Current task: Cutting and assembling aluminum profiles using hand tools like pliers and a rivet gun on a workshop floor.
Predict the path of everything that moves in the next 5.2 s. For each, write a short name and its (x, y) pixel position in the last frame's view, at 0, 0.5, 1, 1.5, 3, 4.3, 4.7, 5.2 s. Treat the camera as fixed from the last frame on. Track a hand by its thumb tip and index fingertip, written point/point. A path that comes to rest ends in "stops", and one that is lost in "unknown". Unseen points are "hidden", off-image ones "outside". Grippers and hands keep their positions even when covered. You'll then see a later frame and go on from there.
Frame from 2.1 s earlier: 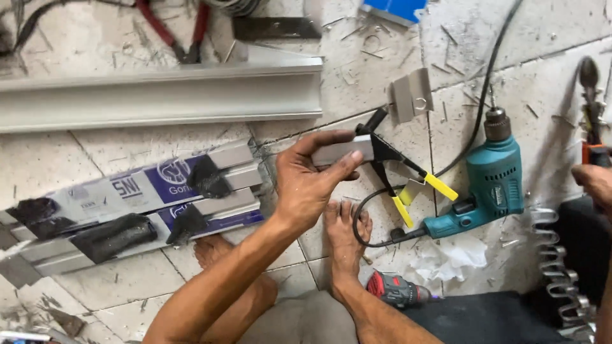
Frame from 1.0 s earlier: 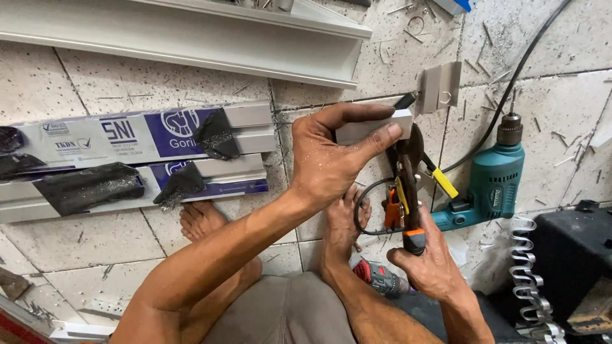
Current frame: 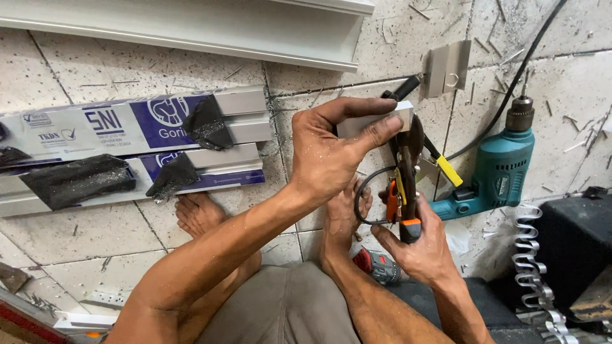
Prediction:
small aluminum angle piece: (378, 120) (384, 127) (380, 132) (381, 133) (362, 124) (384, 130) stops
orange-handled tin snips: (405, 177) (410, 178) (402, 184) (400, 182) (393, 204) (397, 191) stops
left hand: (393, 131)/(390, 108) (401, 138)/(399, 115) (395, 143)/(394, 124) (395, 147)/(394, 125) (365, 134)/(378, 115) (376, 141)/(403, 118) (379, 141)/(406, 118) (375, 143)/(402, 119)
right hand: (377, 232)/(387, 198) (390, 219)/(396, 207) (382, 230)/(388, 205) (378, 214)/(387, 211) (378, 241)/(392, 206) (379, 250)/(383, 226) (381, 252)/(383, 228) (385, 251)/(385, 229)

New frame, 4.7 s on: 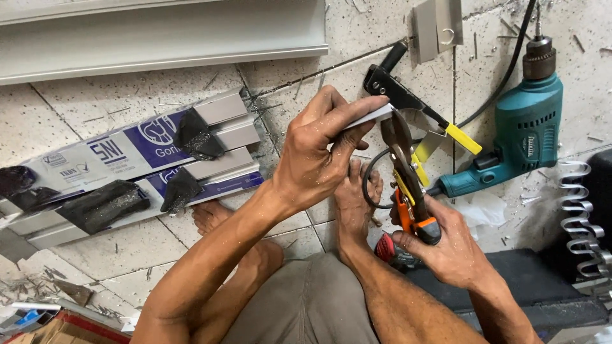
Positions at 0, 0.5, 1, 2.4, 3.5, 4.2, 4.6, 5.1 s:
small aluminum angle piece: (367, 118) (369, 117) (369, 121) (363, 118) (380, 137) (380, 148) (385, 145) (372, 132)
orange-handled tin snips: (406, 177) (404, 174) (406, 175) (395, 167) (413, 182) (417, 185) stops
left hand: (366, 128)/(383, 100) (363, 130)/(381, 102) (369, 132)/(381, 107) (370, 124)/(372, 126) (388, 136)/(388, 142) (390, 140)/(392, 144) (392, 143)/(396, 146) (380, 148)/(384, 99)
right hand: (395, 240)/(397, 214) (401, 238)/(400, 215) (399, 225)/(403, 212) (379, 220)/(385, 194) (403, 204)/(411, 196) (407, 216)/(415, 201) (401, 236)/(405, 189) (401, 249)/(403, 222)

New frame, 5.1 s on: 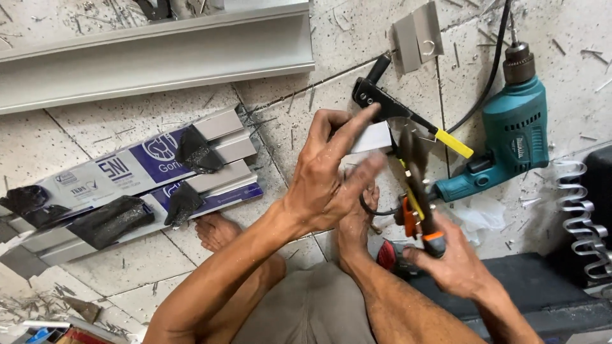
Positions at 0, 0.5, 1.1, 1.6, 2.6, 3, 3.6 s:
small aluminum angle piece: (365, 139) (364, 141) (364, 145) (366, 145) (367, 146) (370, 145) (371, 151)
orange-handled tin snips: (417, 189) (401, 196) (403, 201) (403, 198) (401, 202) (402, 202) (401, 207)
left hand: (374, 154)/(375, 106) (382, 151)/(376, 117) (384, 155)/(377, 120) (384, 154)/(377, 120) (384, 159)/(379, 123) (387, 159)/(378, 121) (386, 164)/(379, 127)
right hand: (403, 252)/(405, 225) (391, 255)/(387, 225) (398, 257)/(396, 233) (397, 246)/(399, 233) (399, 263)/(398, 237) (406, 266)/(393, 215) (402, 265)/(396, 243)

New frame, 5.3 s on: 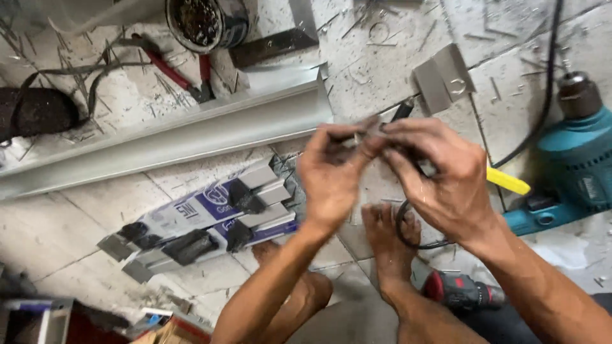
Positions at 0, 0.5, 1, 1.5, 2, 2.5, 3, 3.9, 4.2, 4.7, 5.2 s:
small aluminum angle piece: (371, 134) (341, 96) (328, 101) (395, 192) (498, 118) (426, 82) (393, 99) stops
long white aluminum channel: (167, 141) (184, 125) (183, 132) (166, 143) (198, 100) (198, 100) (198, 100) (198, 100) (182, 117) (183, 130) (192, 111)
aluminum profile with purple label: (191, 208) (191, 208) (191, 208) (191, 208) (191, 208) (241, 212) (240, 222) (221, 208) (242, 194) stops
wide grey aluminum angle piece: (443, 79) (443, 79) (443, 79) (443, 79) (443, 79) (417, 93) (398, 107) stops
small aluminum angle piece: (474, 185) (474, 185) (474, 185) (474, 185) (474, 185) (474, 185) (489, 188) (350, 143) (341, 55) (320, 74) (377, 108)
left hand: (381, 153)/(366, 137) (288, 105)/(289, 79) (280, 105)/(280, 87) (232, 100)/(225, 81) (284, 218)/(255, 163) (336, 212)/(314, 161) (349, 185)/(343, 163) (349, 180)/(334, 153) (268, 101)/(247, 47) (280, 117)/(261, 70) (279, 112)/(251, 69)
right hand: (388, 160)/(383, 144) (347, 107)/(347, 97) (334, 110)/(333, 104) (421, 202)/(406, 179) (489, 127)/(502, 108) (431, 87)/(438, 82) (492, 198)/(501, 174) (350, 154)/(350, 129) (343, 49)/(344, 34) (319, 78)/(317, 62) (376, 129)/(380, 117)

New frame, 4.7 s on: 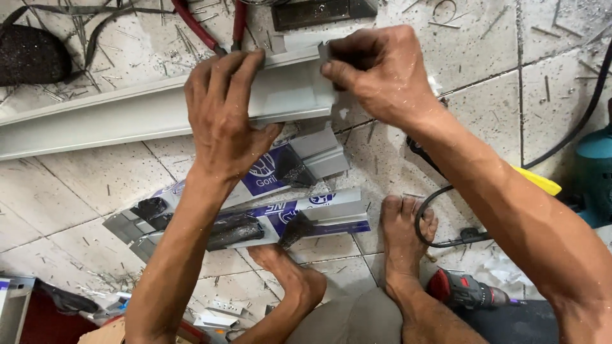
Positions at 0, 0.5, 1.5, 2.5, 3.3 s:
long white aluminum channel: (164, 111) (175, 89) stops
small aluminum angle piece: (326, 61) (381, 118) (340, 178) (339, 159) (339, 162)
left hand: (278, 107)/(260, 53) (277, 102)/(249, 52) (351, 179)/(337, 151) (339, 170)/(335, 138) (346, 173)/(336, 139)
right hand: (328, 69)/(326, 49) (389, 135)/(396, 123) (343, 185)/(353, 192) (336, 168)/(348, 180) (341, 173)/(353, 178)

